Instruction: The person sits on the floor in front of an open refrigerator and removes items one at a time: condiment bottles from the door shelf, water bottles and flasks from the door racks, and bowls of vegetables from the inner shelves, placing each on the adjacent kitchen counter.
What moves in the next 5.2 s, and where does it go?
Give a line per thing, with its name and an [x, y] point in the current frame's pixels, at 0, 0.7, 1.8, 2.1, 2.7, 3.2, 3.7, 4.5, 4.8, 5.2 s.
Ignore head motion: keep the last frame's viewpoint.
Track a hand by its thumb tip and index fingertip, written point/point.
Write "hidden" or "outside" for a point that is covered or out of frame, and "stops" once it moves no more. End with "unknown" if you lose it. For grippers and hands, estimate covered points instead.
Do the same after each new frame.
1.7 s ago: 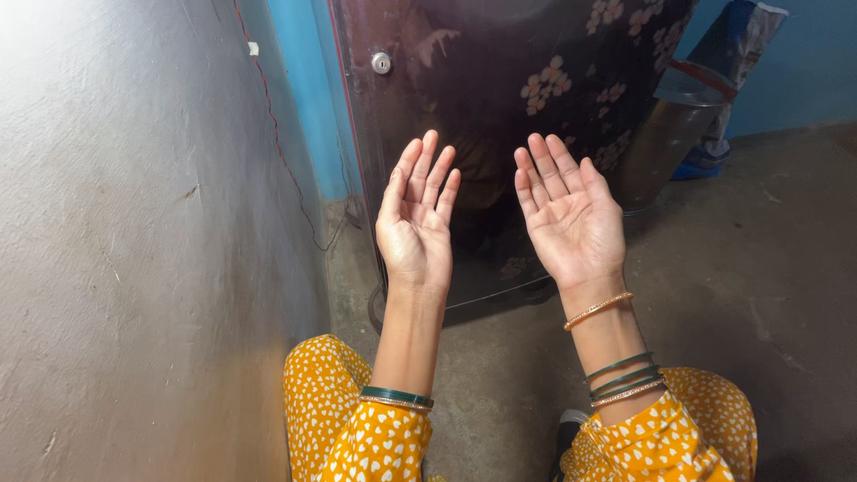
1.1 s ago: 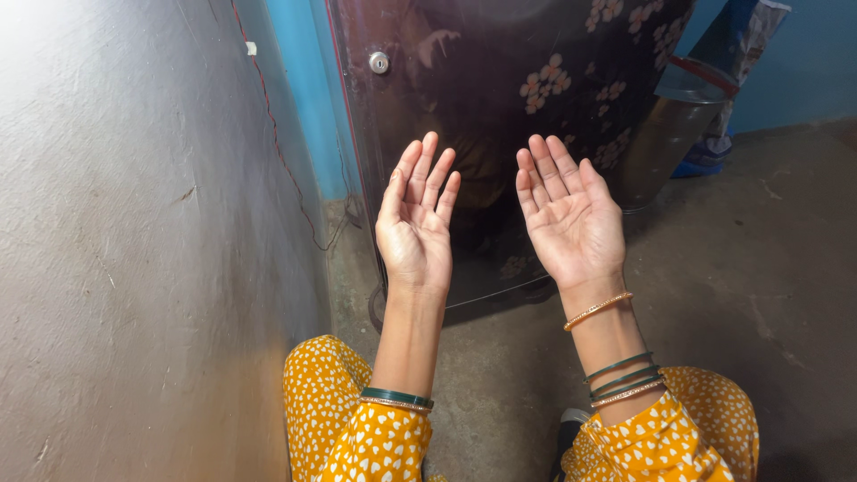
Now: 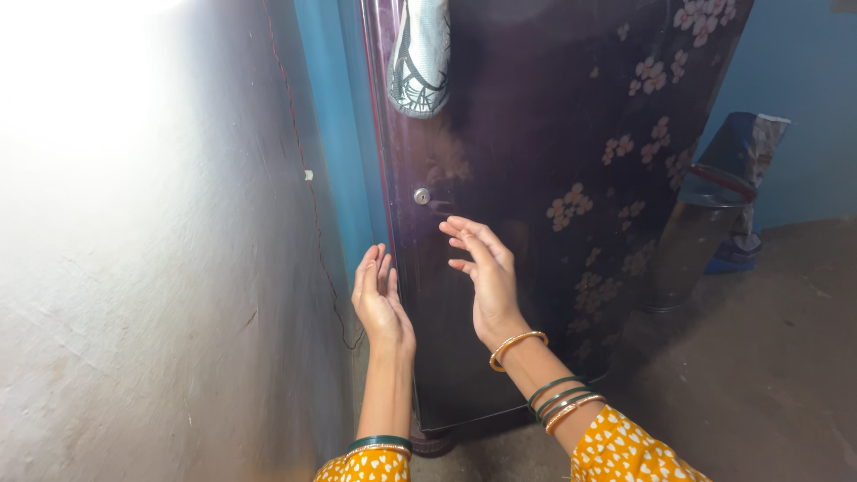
maroon floral refrigerator door: [542, 154] [520, 178] [548, 214] [565, 246] [675, 284] [787, 301] [838, 321] [835, 338] [831, 337] [839, 347]
left hand: [366, 264]/[374, 245] [378, 261]/[384, 247] [424, 317]/[428, 309] [466, 373]/[468, 365] [578, 481]/[578, 463] outside outside outside/[765, 449] [723, 477]/[721, 435] [694, 471]/[696, 443]
right hand: [466, 232]/[448, 222] [405, 282]/[387, 247] [428, 326]/[419, 299] [464, 371]/[456, 342] [555, 475]/[566, 459] outside outside outside outside outside

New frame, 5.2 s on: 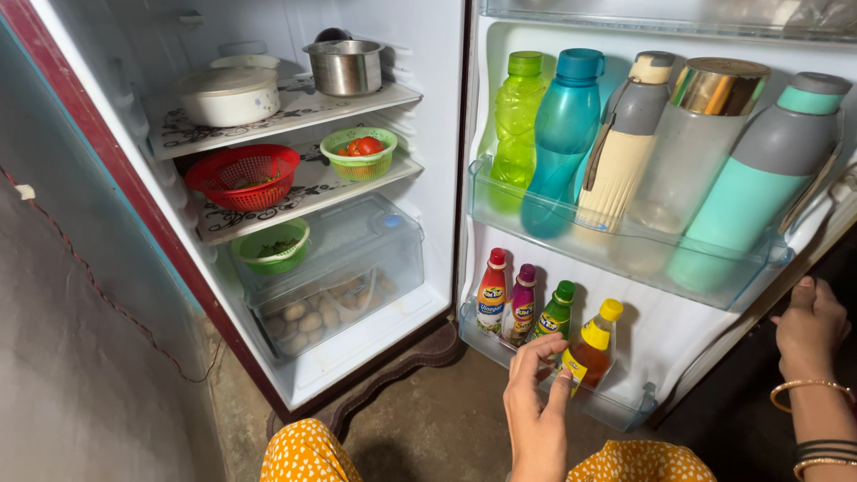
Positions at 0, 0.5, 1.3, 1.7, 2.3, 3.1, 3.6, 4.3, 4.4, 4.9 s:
red-capped vinegar bottle: [491, 292] [491, 292] [491, 292] [491, 292] [491, 292] [491, 292] [497, 260] [499, 273] [495, 271] [475, 277]
left hand: [565, 374]/[562, 347] [546, 368]/[544, 339] [540, 295]/[530, 258] [515, 297]/[510, 272] [491, 306]/[491, 292] [494, 292]/[482, 278] [510, 281]/[494, 266] [502, 284]/[488, 267] [496, 280]/[483, 266] [468, 272]/[462, 263]
right hand: [803, 280]/[791, 284] [747, 304]/[774, 291] [742, 314]/[776, 295] [746, 330]/[772, 310] [565, 332]/[569, 316] [489, 316]/[507, 289] [493, 314]/[512, 285] [493, 323]/[512, 293] [488, 321]/[511, 295] [472, 339]/[493, 303]

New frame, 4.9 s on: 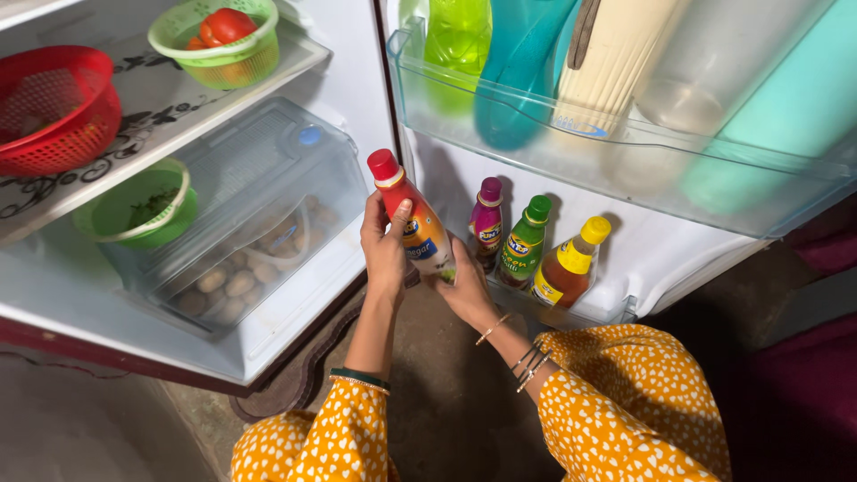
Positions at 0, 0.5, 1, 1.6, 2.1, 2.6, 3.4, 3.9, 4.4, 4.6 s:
red-capped vinegar bottle: [414, 222] [432, 231] [642, 197] hidden hidden hidden hidden hidden hidden hidden
left hand: [408, 202]/[398, 188] [403, 249]/[409, 223] [555, 254]/[551, 195] outside unknown
right hand: [425, 278]/[445, 231] [417, 318]/[435, 263] [549, 318]/[582, 243] outside unknown

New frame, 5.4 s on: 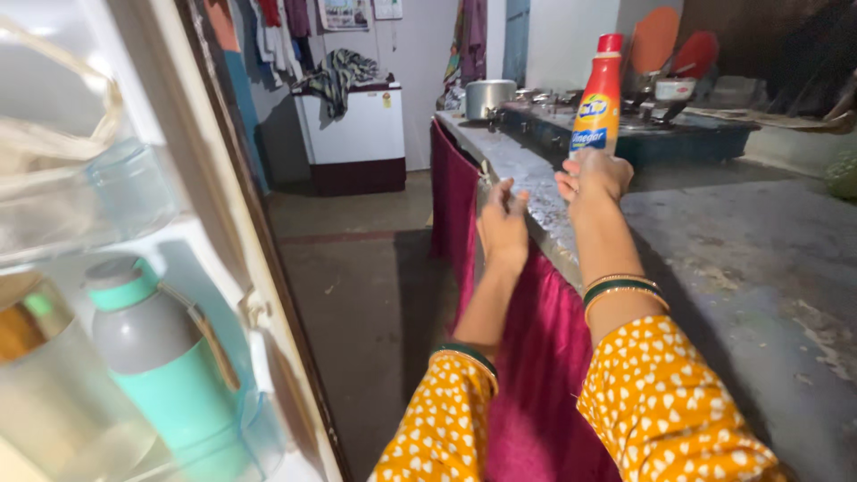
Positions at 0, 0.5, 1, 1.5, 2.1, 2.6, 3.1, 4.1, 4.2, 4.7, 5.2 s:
red-capped vinegar bottle: [596, 118] [622, 164] stops
left hand: [524, 192]/[508, 179] [373, 269]/[376, 255] outside outside outside outside outside outside outside outside outside
right hand: [583, 153]/[582, 157] [408, 248]/[404, 235] outside outside outside outside outside outside outside outside outside/[245, 463]

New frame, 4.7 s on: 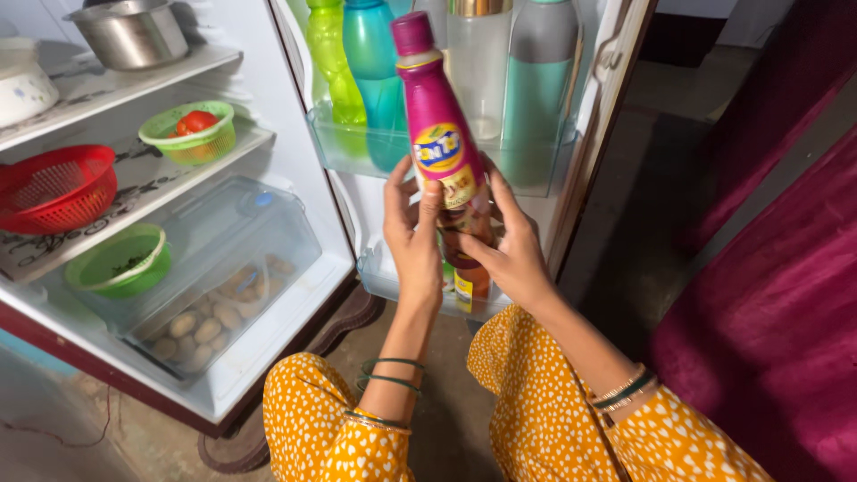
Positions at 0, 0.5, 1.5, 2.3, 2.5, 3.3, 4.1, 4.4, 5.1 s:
magenta soya sauce bottle: [443, 147] [638, 72] outside outside outside outside outside stops
left hand: [432, 185]/[412, 158] [579, 146]/[576, 99] outside outside outside outside outside [692, 144]/[708, 134] [441, 273]/[446, 267]
right hand: [459, 237]/[489, 159] [597, 163]/[643, 103] outside outside outside outside outside [732, 129]/[733, 116] [470, 263]/[466, 259]

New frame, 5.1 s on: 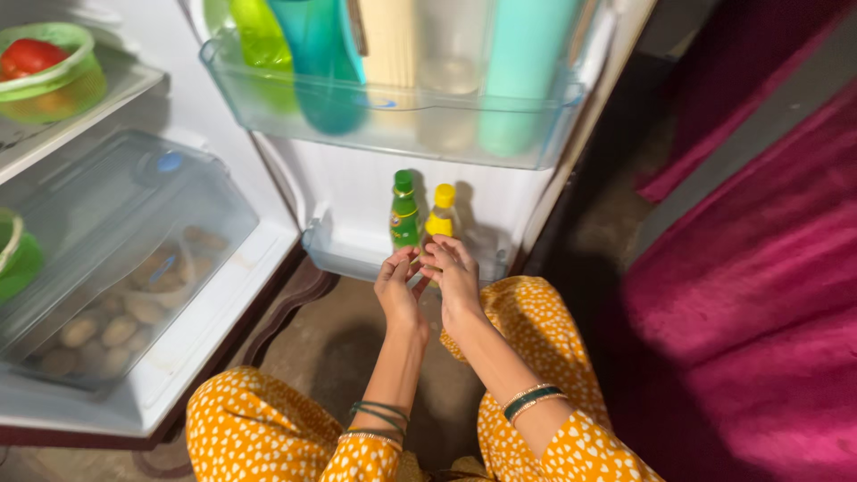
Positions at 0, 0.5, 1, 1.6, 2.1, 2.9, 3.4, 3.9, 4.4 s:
yellow-capped bottle of amber liquid: [441, 225] [441, 225] [448, 227] [436, 231] [468, 231] outside outside outside outside
left hand: [404, 259]/[410, 250] [409, 263]/[410, 254] [430, 256]/[427, 238] [414, 249]/[419, 232] [422, 246]/[451, 249] outside outside outside outside
right hand: [437, 247]/[433, 240] [434, 265]/[463, 252] [433, 251]/[463, 221] [420, 246]/[454, 206] [443, 278]/[481, 200] outside outside outside outside

